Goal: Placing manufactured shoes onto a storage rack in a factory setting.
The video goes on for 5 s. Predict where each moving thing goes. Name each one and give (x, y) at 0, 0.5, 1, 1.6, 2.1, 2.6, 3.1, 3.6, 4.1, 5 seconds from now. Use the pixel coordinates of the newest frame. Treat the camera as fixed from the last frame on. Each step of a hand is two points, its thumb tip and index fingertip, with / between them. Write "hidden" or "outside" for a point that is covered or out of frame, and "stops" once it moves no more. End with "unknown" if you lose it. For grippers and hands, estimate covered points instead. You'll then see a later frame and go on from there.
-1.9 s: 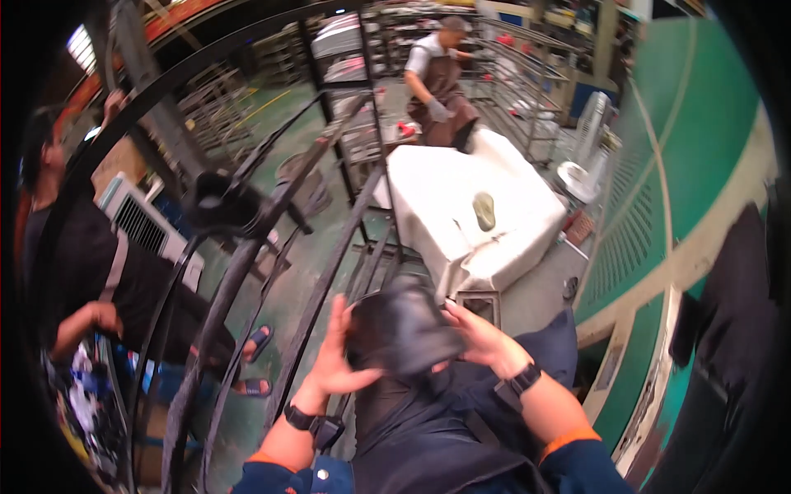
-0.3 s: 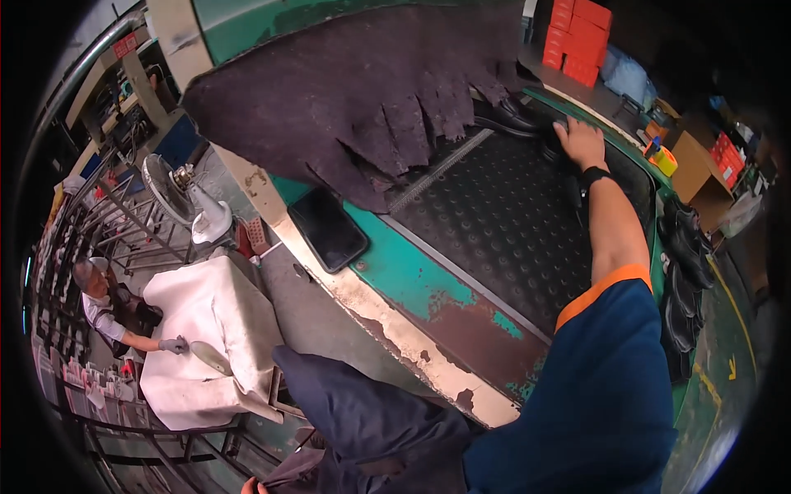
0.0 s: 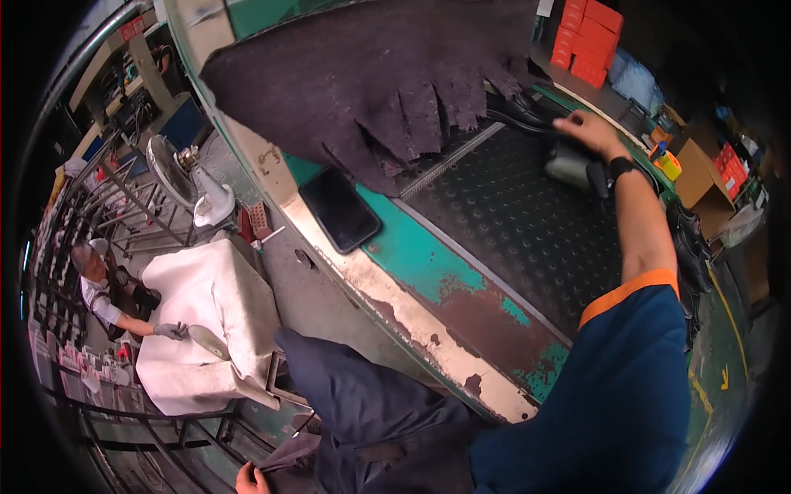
black leather shoe: (571, 164) (571, 218) (371, 297) (330, 423) (335, 421) (337, 440) (347, 439) (343, 444) (340, 460) (331, 454)
right hand: (556, 131)/(570, 124) (558, 183)/(563, 167) (308, 49)/(249, 96) (285, 369)/(289, 383) (294, 362)/(299, 375) (286, 389)/(295, 398) (293, 383)/(298, 394) (292, 398)/(296, 407) (285, 428)/(288, 436) (270, 420)/(276, 433)

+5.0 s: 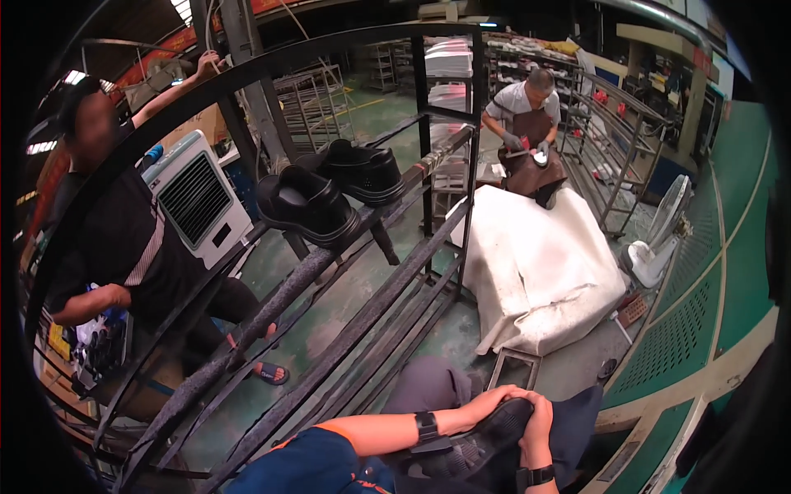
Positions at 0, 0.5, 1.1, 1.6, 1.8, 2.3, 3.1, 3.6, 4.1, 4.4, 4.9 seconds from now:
black leather shoe: (480, 442) (488, 431) (482, 432) (483, 429) (469, 374) (423, 364) (256, 251) hidden hidden hidden (276, 248)
olive green shoe last: hidden hidden hidden hidden (512, 385) (541, 261) (541, 261) (541, 261) hidden hidden hidden
left hand: (509, 388)/(521, 397) (474, 425)/(488, 436) (456, 442)/(468, 435) (435, 458)/(467, 412) (405, 433)/(448, 379) (392, 419)/(398, 352) (292, 265)/(270, 248) (378, 309)/(363, 273) (440, 364)/(447, 355) (457, 375)/(460, 368) (456, 382)/(459, 373)
right hand: (533, 395)/(514, 395) (559, 377)/(532, 373) (555, 378)/(529, 377) (536, 387)/(519, 389) (555, 419)/(525, 404) (509, 356)/(473, 356) (448, 364)/(432, 357) (651, 355)/(637, 350) unknown

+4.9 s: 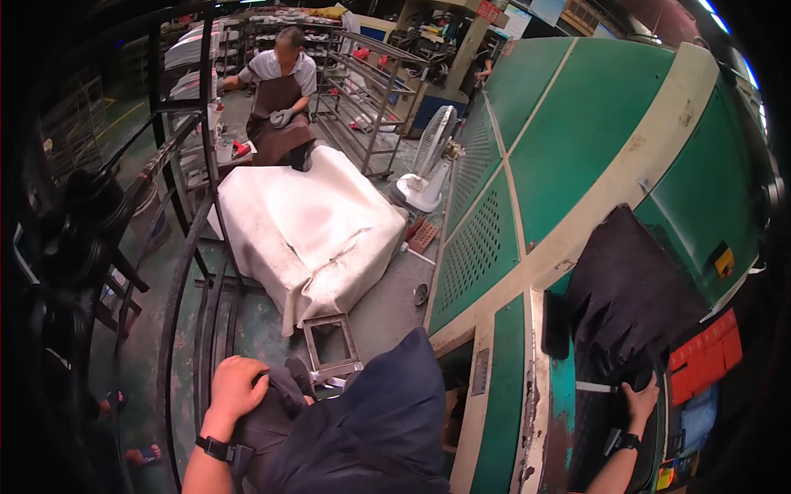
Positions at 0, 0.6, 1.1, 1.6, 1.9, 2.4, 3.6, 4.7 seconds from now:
black leather shoe: (635, 377) (607, 359) (346, 405) (352, 413) (335, 417) (326, 431) hidden (325, 407)
left hand: (267, 380)/(265, 370) (419, 428)/(438, 340) (325, 398)/(338, 391) (329, 408)/(336, 395) (313, 407)/(318, 395) (332, 343)/(328, 336) (324, 357)/(332, 363) (299, 406)/(322, 410)
right hand: (627, 388)/(654, 371) (693, 310)/(688, 286) (386, 347)/(376, 352) (388, 355)/(377, 362) (371, 350)/(361, 359) (338, 360)/(328, 366) (327, 371)/(318, 366) (358, 343)/(338, 337)

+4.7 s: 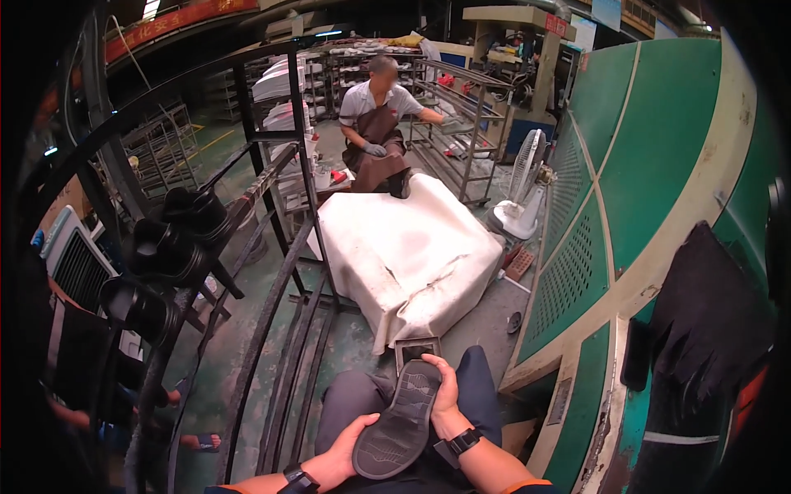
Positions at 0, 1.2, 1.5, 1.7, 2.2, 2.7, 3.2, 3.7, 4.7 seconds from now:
black leather shoe: (399, 420) (308, 388) (367, 395) (330, 359) (226, 136) hidden hidden hidden (244, 153)
black leather shoe: hidden hidden hidden hidden hidden hidden (678, 394) (674, 411) (440, 430)
left hand: (374, 417)/(396, 423) (291, 433)/(310, 389) (329, 437)/(306, 381) (375, 436)/(350, 411) (276, 165)/(261, 144) (334, 315)/(343, 297) (336, 364)/(336, 357) (368, 377)/(374, 366) (417, 415)/(440, 409)
right hand: (442, 363)/(423, 356) (433, 303)/(415, 301) (353, 393)/(338, 375) (354, 373)/(354, 326) (389, 350)/(370, 339) (605, 332)/(585, 324) (695, 357)/(700, 358) (680, 385)/(689, 385) (496, 368)/(483, 370)

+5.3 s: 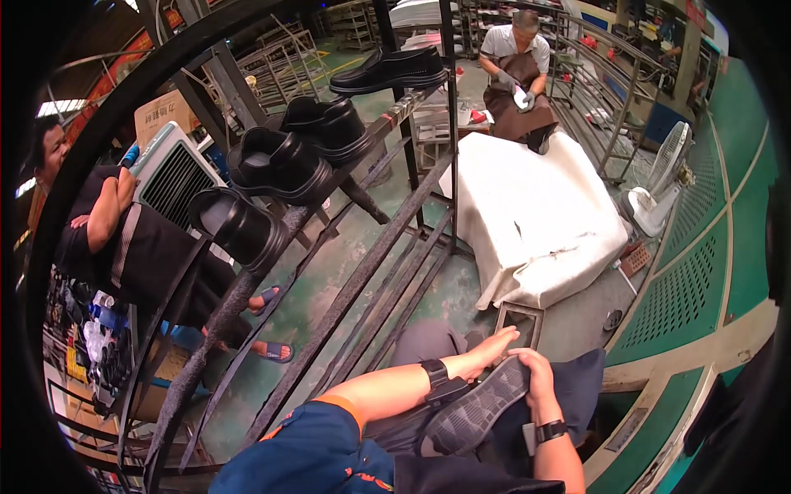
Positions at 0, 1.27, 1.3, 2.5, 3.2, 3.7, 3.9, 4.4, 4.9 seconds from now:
black leather shoe: (476, 408) (477, 404) (478, 405) (463, 332) (495, 311) (334, 86) (382, 88) stops
olive green shoe last: hidden hidden hidden (502, 332) (530, 230) stops
left hand: (520, 340)/(516, 340) (503, 355)/(514, 361) (495, 357)/(508, 363) (408, 373)/(498, 323) (488, 397)/(492, 357) (394, 110)/(385, 91) (473, 192)/(472, 166) (440, 309)/(445, 298) (453, 314)/(456, 300)
right hand: (527, 357)/(513, 354) (539, 352)/(520, 350) (541, 347)/(520, 347) (549, 388)/(525, 356) (525, 328)/(523, 287) (563, 312)/(545, 296) (591, 309)/(573, 293) unknown

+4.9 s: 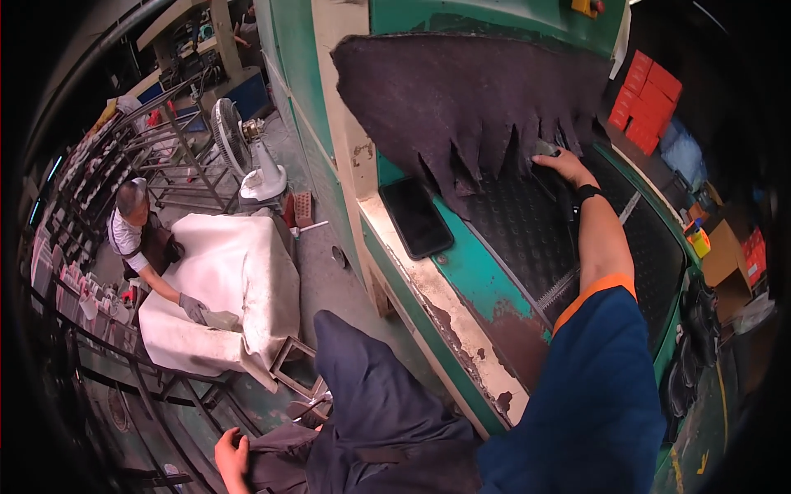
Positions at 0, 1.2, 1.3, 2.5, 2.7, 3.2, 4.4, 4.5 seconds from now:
black leather shoe: (554, 183) (367, 411) (339, 428) (335, 456) (329, 465) (317, 440) (323, 456) (319, 457)
left hand: (244, 439)/(236, 430) (328, 447)/(319, 379) (313, 436)/(320, 396) (291, 405)/(302, 396) (290, 413)/(301, 402) (296, 449)/(312, 439) (311, 469)/(340, 450) (308, 470)/(340, 450)
right hand: (536, 160)/(543, 153) (419, 283)/(352, 286) (330, 330)/(303, 337) (291, 413)/(286, 417) (288, 421)/(284, 424) (270, 367)/(269, 388) (277, 398)/(273, 410) (278, 402)/(270, 412)

